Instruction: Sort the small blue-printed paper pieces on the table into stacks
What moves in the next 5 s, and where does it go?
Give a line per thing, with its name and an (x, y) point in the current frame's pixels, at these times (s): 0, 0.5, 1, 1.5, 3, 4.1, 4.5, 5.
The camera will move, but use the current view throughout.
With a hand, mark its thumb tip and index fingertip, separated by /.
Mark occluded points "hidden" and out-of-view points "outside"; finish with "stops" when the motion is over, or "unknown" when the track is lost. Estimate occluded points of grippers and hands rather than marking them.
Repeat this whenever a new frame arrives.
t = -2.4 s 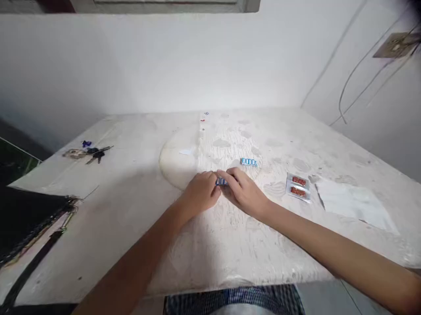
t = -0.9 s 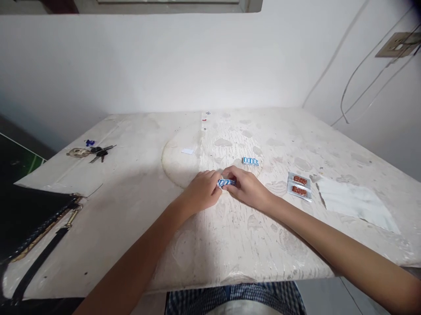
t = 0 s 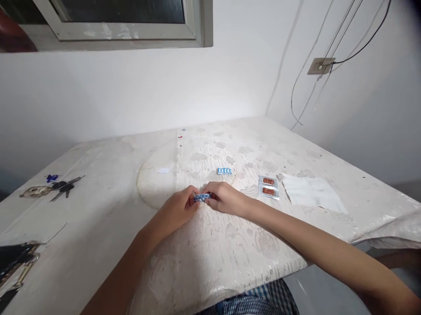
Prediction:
left hand: (199, 202)/(200, 202) (198, 194)/(197, 202) (195, 194)/(198, 201) (193, 196)/(198, 202) (195, 199)/(198, 205) stops
right hand: (209, 200)/(200, 199) (207, 199)/(199, 200) (208, 197)/(200, 200) (208, 198)/(200, 200) (214, 200)/(201, 191) (216, 196)/(202, 188) stops

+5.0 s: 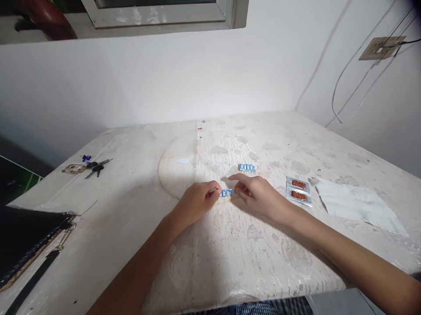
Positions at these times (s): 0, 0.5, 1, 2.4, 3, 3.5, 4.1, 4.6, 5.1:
single paper piece with white back: (184, 160) (184, 160) (184, 160) (184, 160) (184, 160) (184, 160) (173, 161) (196, 159) (231, 191)
left hand: (216, 191)/(219, 199) (217, 192)/(219, 200) (214, 189)/(220, 193) (219, 210)/(216, 189) (223, 209)/(217, 191) (220, 193)/(219, 197) stops
right hand: (240, 193)/(227, 180) (238, 196)/(225, 184) (230, 194)/(227, 197) (230, 193)/(226, 195) (229, 196)/(227, 197) (230, 197)/(223, 195) (174, 165)/(179, 165) (203, 157)/(193, 154) (243, 192)/(234, 195)

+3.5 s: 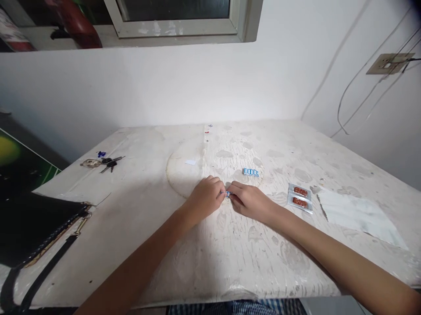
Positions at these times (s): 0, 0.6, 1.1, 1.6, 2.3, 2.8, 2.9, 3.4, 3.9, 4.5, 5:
single paper piece with white back: (191, 161) (182, 162) (204, 160) (235, 191) (230, 192) hidden hidden hidden hidden hidden hidden
right hand: (233, 198)/(227, 196) (182, 165)/(187, 165) (211, 159)/(201, 156) (247, 194)/(238, 196) (241, 192)/(232, 194) (238, 193)/(232, 195) (237, 194)/(231, 196) (234, 194)/(230, 196) stops

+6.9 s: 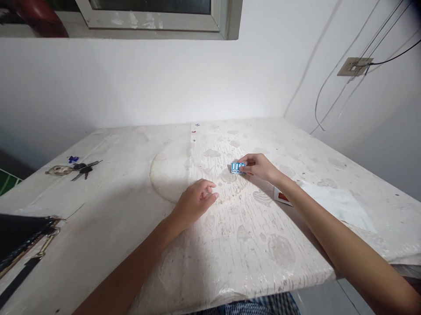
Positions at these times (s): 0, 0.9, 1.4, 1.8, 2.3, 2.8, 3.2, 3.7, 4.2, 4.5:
bunch of blue-printed paper pieces: (237, 166) (233, 171) (232, 170) (233, 166) (235, 163) (209, 188) (213, 198) (196, 182) (195, 185) (195, 186)
left hand: (217, 194)/(216, 189) (216, 196)/(216, 193) (216, 197)/(216, 194) (216, 197)/(216, 194) (215, 191)/(216, 188) (218, 190)/(222, 195) (219, 198)/(215, 199) (198, 166)/(196, 163) (186, 71)/(169, 23) (181, 133)/(173, 110)
right hand: (240, 169)/(238, 165) (236, 175)/(231, 173) (235, 173)/(232, 174) (237, 173)/(234, 174) (239, 173)/(229, 158) (214, 196)/(203, 183) (220, 195)/(204, 188) (232, 160)/(224, 151) (207, 78)/(200, 56) (223, 145)/(217, 135)

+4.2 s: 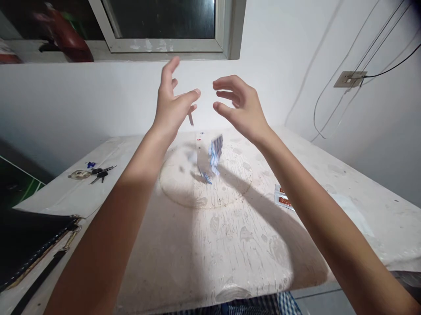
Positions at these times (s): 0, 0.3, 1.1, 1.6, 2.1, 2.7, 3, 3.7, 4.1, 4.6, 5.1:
bunch of blue-printed paper pieces: (202, 187) (202, 189) (205, 189) (200, 196) (202, 195) (205, 189) (203, 190) (219, 188) (218, 193) (214, 194) (214, 197)
left hand: (198, 94)/(186, 61) (191, 142)/(184, 123) (200, 175)/(203, 167) (194, 226)/(198, 196) (198, 200)/(201, 202) (180, 204)/(183, 189) (173, 223)/(173, 223) (214, 190)/(212, 173) (218, 207)/(220, 190) (206, 179)/(206, 164) (208, 204)/(212, 199)
right hand: (214, 101)/(209, 84) (227, 152)/(222, 144) (227, 176)/(218, 160) (209, 207)/(207, 183) (212, 197)/(202, 190) (220, 181)/(215, 179) (213, 208)/(205, 201) (223, 184)/(220, 163) (223, 201)/(213, 190) (225, 172)/(220, 167) (223, 202)/(210, 200)

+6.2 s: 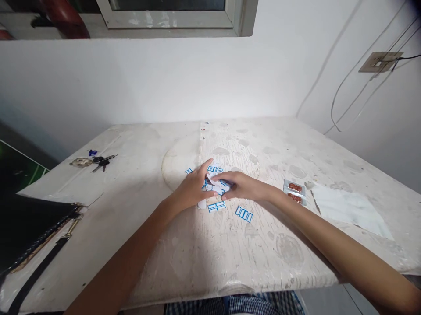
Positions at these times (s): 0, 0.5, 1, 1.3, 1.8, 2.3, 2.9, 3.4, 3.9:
left hand: (218, 195)/(212, 161) (201, 166)/(200, 152) (198, 201)/(198, 200) (195, 194)/(194, 196) (205, 173)/(202, 154) (219, 194)/(222, 174) (211, 177)/(204, 155) (213, 177)/(215, 162) (201, 159)/(197, 148)
right hand: (222, 198)/(211, 182) (236, 163)/(232, 152) (232, 199)/(218, 188) (231, 185)/(221, 186) (232, 178)/(222, 165) (219, 194)/(210, 186) (222, 180)/(220, 161) (224, 174)/(216, 164) (234, 189)/(225, 170)

